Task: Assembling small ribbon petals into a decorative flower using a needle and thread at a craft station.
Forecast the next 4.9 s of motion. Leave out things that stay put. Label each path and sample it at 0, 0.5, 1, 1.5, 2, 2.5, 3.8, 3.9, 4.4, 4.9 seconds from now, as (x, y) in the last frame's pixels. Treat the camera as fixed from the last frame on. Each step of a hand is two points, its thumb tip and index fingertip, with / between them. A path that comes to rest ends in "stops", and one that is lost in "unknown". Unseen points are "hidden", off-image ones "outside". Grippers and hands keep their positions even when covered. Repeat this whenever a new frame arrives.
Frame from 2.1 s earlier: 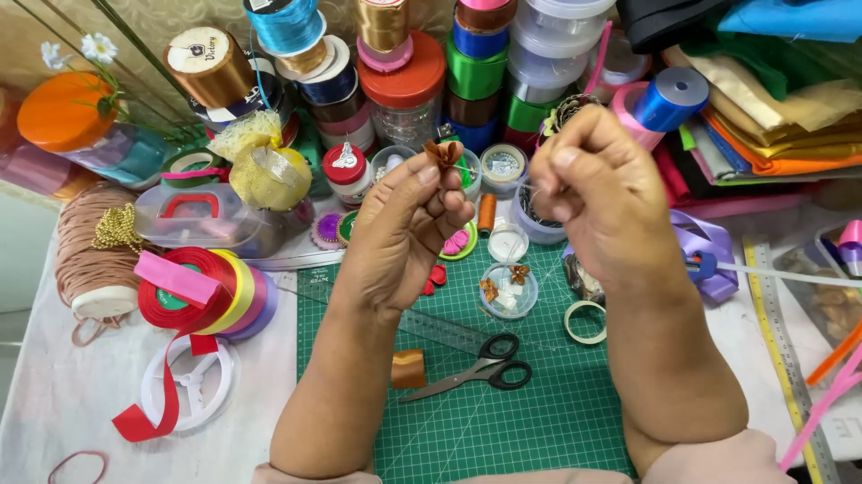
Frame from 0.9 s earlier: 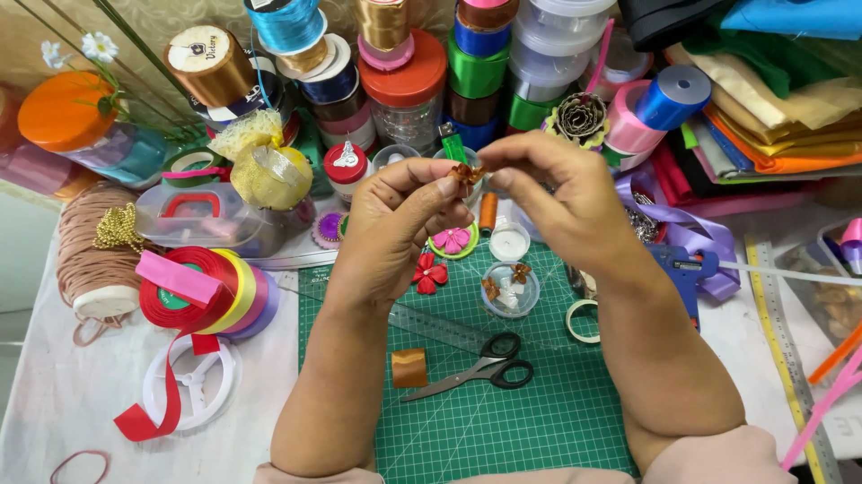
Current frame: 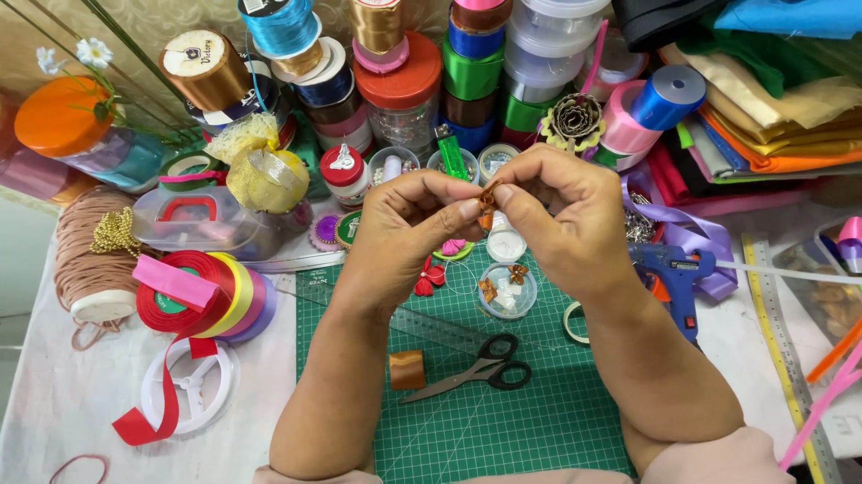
copper satin ribbon flower: (488, 199) (495, 213) (483, 179) (489, 177) (493, 171) (480, 184) (489, 194) (493, 188) (483, 188) (474, 197)
left hand: (477, 208)/(478, 199) (487, 224)/(482, 213) (474, 191)/(455, 149) (477, 188)/(476, 181) (483, 186)/(478, 180) (475, 185)/(481, 182) (479, 192)/(483, 183) (482, 190)/(481, 180) (473, 191)/(473, 179) (466, 200)/(456, 194)
right hand: (500, 186)/(491, 193) (502, 199)/(496, 200) (489, 190)/(495, 189) (491, 183)/(495, 188) (496, 183)/(506, 193) (479, 196)/(493, 169) (499, 177)/(504, 188) (501, 186)/(510, 194) (497, 176)/(496, 179) (493, 187)/(486, 200)

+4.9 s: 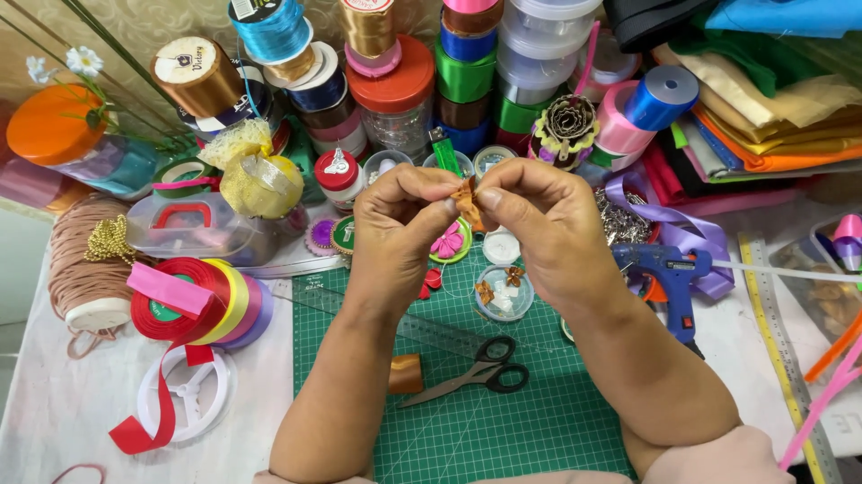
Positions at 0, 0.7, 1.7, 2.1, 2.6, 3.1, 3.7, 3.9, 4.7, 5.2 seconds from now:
copper satin ribbon flower: (466, 200) (438, 195) (470, 194) (469, 198) (463, 192) (459, 191) (475, 230) (477, 228) (482, 219) (480, 216)
sewing needle with white thread: hidden (464, 200) (501, 199) (516, 198) (516, 206) hidden hidden hidden (477, 204) (481, 196)
left hand: (458, 203)/(447, 198) (438, 194)/(429, 160) (465, 194)/(461, 172) (464, 195)/(466, 183) (466, 197)/(463, 205) (480, 220)/(473, 163) (474, 231)/(468, 224) (472, 222)/(464, 215) (482, 233)/(473, 219) (474, 229)/(473, 211)
right hand: (484, 191)/(478, 204) (476, 196)/(467, 199) (487, 192)/(484, 185) (489, 191)/(486, 182) (476, 201)/(485, 185) (483, 190)/(481, 187) (478, 212)/(475, 215) (480, 206)/(483, 206) (491, 178)/(483, 195) (501, 169)/(492, 181)

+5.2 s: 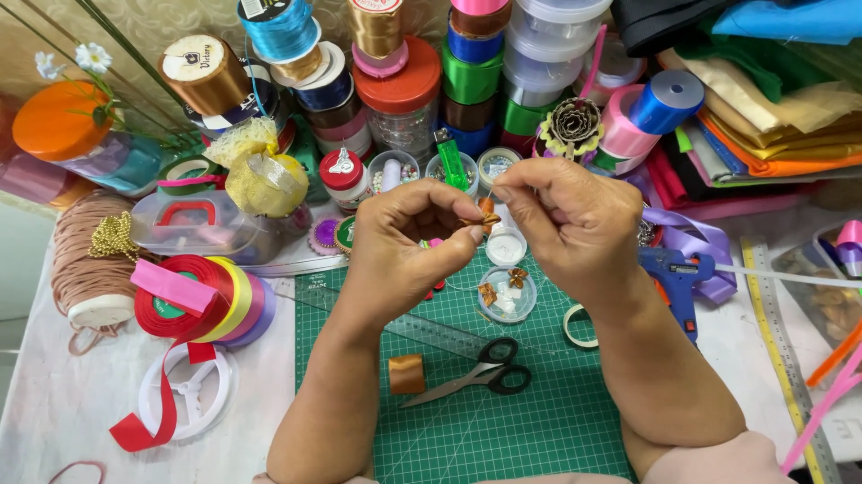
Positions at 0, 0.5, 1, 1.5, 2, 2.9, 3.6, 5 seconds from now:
copper satin ribbon flower: (488, 218) (492, 215) (492, 212) (454, 181) (456, 184) (466, 189) (460, 189) hidden
sewing needle with white thread: (489, 198) (493, 197) (491, 195) (458, 204) (464, 203) (466, 199) (464, 195) hidden
left hand: (481, 231)/(481, 212) (486, 224)/(484, 213) (485, 223)/(485, 213) (446, 192)/(443, 183) (444, 190)/(441, 183) (459, 199)/(456, 192) (452, 190)/(447, 192) unknown
right hand: (509, 170)/(500, 183) (506, 168)/(498, 181) (508, 168)/(501, 180) (476, 193)/(468, 209) (476, 201)/(468, 203) (474, 193)/(461, 201) (486, 189)/(469, 194) unknown

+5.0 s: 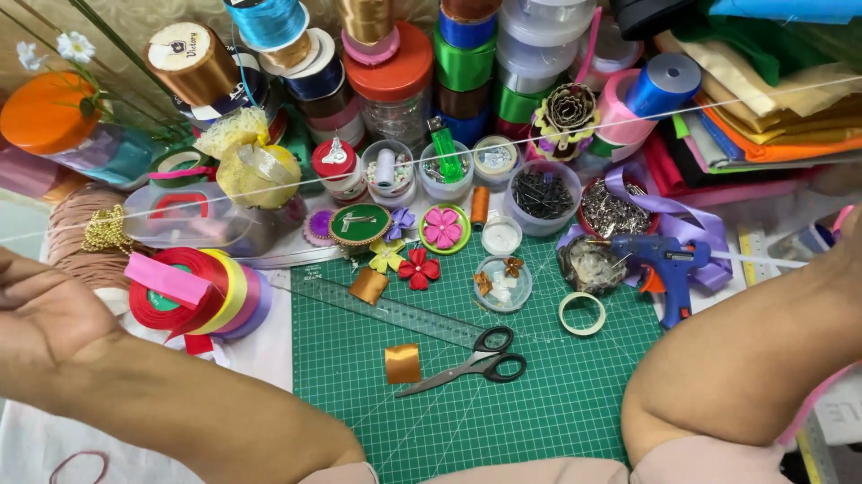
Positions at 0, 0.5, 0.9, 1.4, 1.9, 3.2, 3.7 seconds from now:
copper satin ribbon flower: hidden hidden hidden (428, 175) (453, 169) (464, 175) (473, 183)
sewing needle with white thread: hidden hidden hidden (452, 192) (460, 187) (467, 188) (472, 194)

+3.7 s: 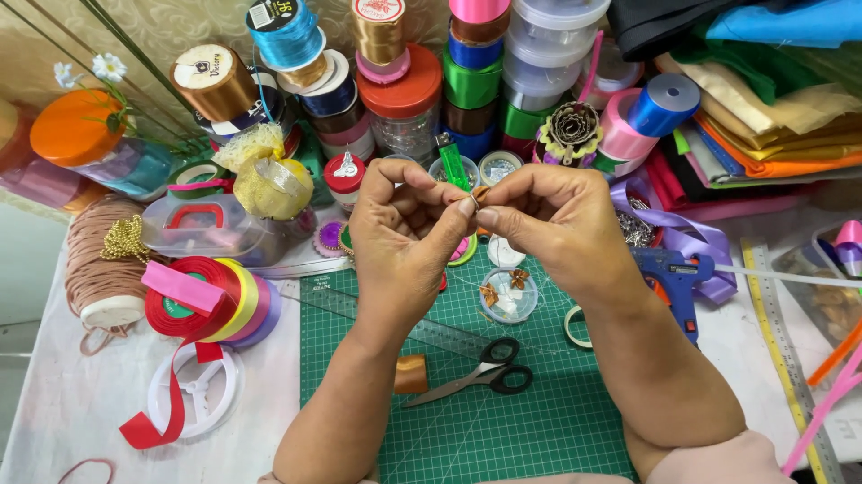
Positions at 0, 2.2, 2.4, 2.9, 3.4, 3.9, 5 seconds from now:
copper satin ribbon flower: (478, 195) (377, 153) (395, 168) (453, 190) (433, 172) (434, 169) (486, 204)
sewing needle with white thread: (477, 206) (581, 258) (592, 171) (456, 193) (672, 211) (648, 299) (479, 311)
left hand: (467, 203)/(428, 190) (359, 163)/(340, 140) (383, 170)/(366, 159) (440, 197)/(433, 184) (418, 180)/(410, 165) (418, 177)/(404, 161) (449, 202)/(463, 194)
right hand: (476, 214)/(480, 210) outside/(853, 269) (606, 170)/(618, 159) (457, 203)/(459, 201) (746, 232)/(742, 212) (725, 306)/(696, 324) (492, 206)/(483, 192)

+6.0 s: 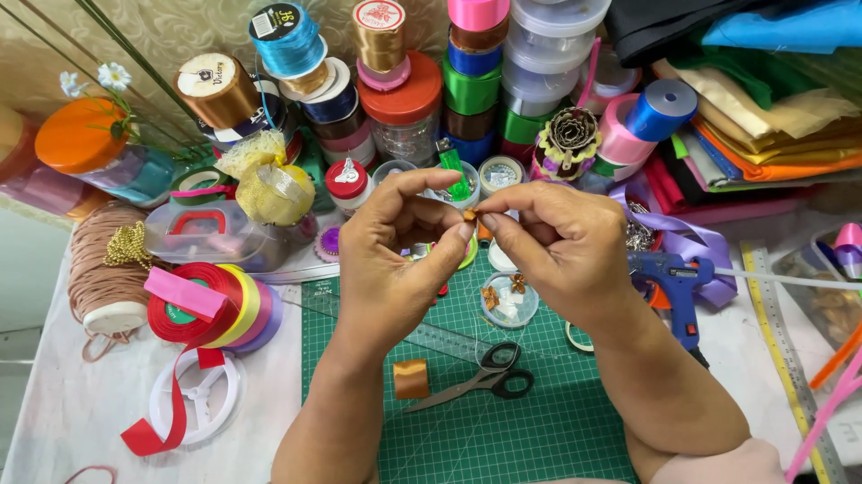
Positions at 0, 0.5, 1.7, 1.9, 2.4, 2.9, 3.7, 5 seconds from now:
copper satin ribbon flower: (469, 215) (460, 210) (469, 210) (471, 205) (471, 208) (482, 213) (481, 223) (467, 196)
left hand: (468, 226)/(455, 180) (461, 219)/(462, 202) (458, 193)/(465, 193) (459, 188)/(468, 189) (459, 192)/(469, 186) (468, 205)/(456, 164) (472, 206)/(478, 203) (462, 197)/(437, 162)
right hand: (486, 216)/(484, 206) (476, 211)/(471, 207) (479, 210)/(471, 201) (480, 205)/(474, 198) (479, 196)/(468, 203) (490, 200)/(478, 188) (482, 211)/(474, 211) (475, 192)/(469, 186)

